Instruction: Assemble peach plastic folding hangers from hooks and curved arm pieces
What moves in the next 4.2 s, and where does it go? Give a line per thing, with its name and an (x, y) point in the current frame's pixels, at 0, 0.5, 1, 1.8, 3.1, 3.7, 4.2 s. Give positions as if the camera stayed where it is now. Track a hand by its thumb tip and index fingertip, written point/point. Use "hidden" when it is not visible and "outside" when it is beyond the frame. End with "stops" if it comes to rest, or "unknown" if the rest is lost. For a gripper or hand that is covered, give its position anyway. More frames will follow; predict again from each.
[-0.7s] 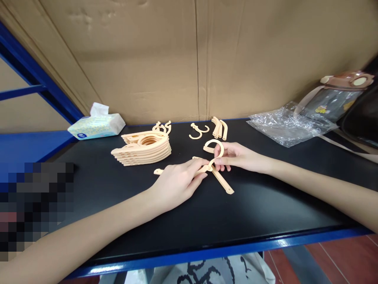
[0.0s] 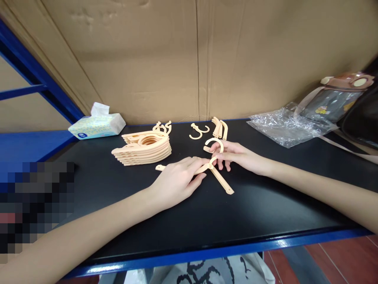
peach plastic hanger hook: (218, 143) (217, 142) (215, 146) (213, 152) (211, 164) (212, 166) (211, 168)
peach curved hanger arm with hinge knob: (185, 170) (188, 171) (190, 169) (196, 168) (199, 171) (202, 177) (202, 181)
peach curved hanger arm: (216, 174) (216, 174) (216, 174) (220, 178) (224, 183) stops
left hand: (203, 175)/(212, 166) (204, 174)/(211, 165) (205, 176)/(212, 170) (206, 177)/(214, 176) (209, 180)/(216, 179) (209, 184)/(216, 181) (212, 188)/(209, 184)
right hand: (214, 154)/(210, 152) (216, 153)/(209, 142) (214, 155)/(209, 145) (214, 160)/(204, 150) (213, 164)/(207, 167) stops

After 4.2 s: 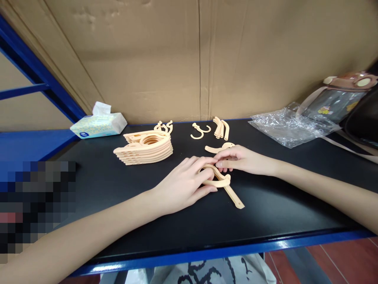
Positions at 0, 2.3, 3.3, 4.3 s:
peach plastic hanger hook: (213, 168) (214, 171) (215, 175) (221, 190)
peach curved hanger arm with hinge knob: (204, 181) (203, 182) (203, 187) (207, 204)
peach curved hanger arm: (226, 186) (226, 186) (226, 186) (219, 170)
left hand: (215, 188)/(211, 184) (214, 189)/(208, 185) (218, 195)/(209, 186) (222, 219)/(213, 198)
right hand: (217, 166)/(210, 169) (247, 143)/(253, 147) (225, 164)/(219, 162) (220, 173)/(214, 171)

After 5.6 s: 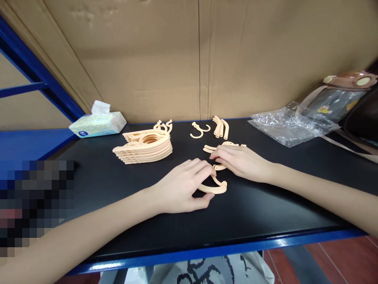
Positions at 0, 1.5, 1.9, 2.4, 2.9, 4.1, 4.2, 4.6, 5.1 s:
peach curved hanger arm with hinge knob: (200, 187) (188, 187) (188, 182) (190, 175) stops
left hand: (210, 193)/(216, 180) (209, 194)/(201, 189) (213, 184)/(205, 184) (212, 179)/(206, 179) stops
right hand: (221, 161)/(213, 161) (215, 170)/(221, 167) (216, 171)/(219, 169) (216, 172)/(219, 171) (216, 174)/(219, 172) stops

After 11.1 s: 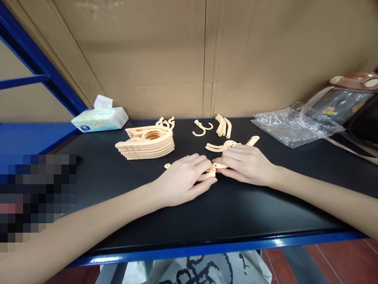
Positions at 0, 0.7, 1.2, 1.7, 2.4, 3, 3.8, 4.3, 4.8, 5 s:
peach curved hanger arm with hinge knob: (191, 174) (189, 171) (191, 176) (191, 171) (191, 171) (196, 178) (195, 167) stops
left hand: (216, 178)/(208, 178) (213, 173)/(209, 172) (218, 181)/(206, 180) (214, 174)/(208, 174) (214, 174)/(209, 175) (221, 187)/(211, 186) (214, 174)/(213, 174) (215, 176)/(214, 175) stops
right hand: (219, 170)/(218, 165) (218, 174)/(217, 168) (218, 172)/(217, 166) (217, 176)/(224, 172) stops

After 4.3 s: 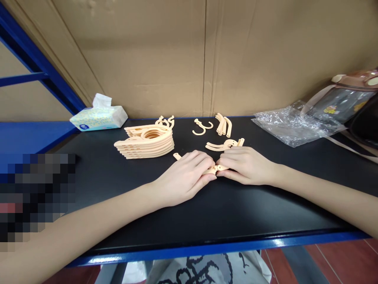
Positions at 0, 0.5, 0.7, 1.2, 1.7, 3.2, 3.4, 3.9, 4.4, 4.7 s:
right hand: (219, 173)/(225, 172) (219, 174)/(225, 172) (218, 175)/(226, 172) (218, 176)/(226, 173) (218, 176)/(231, 173) stops

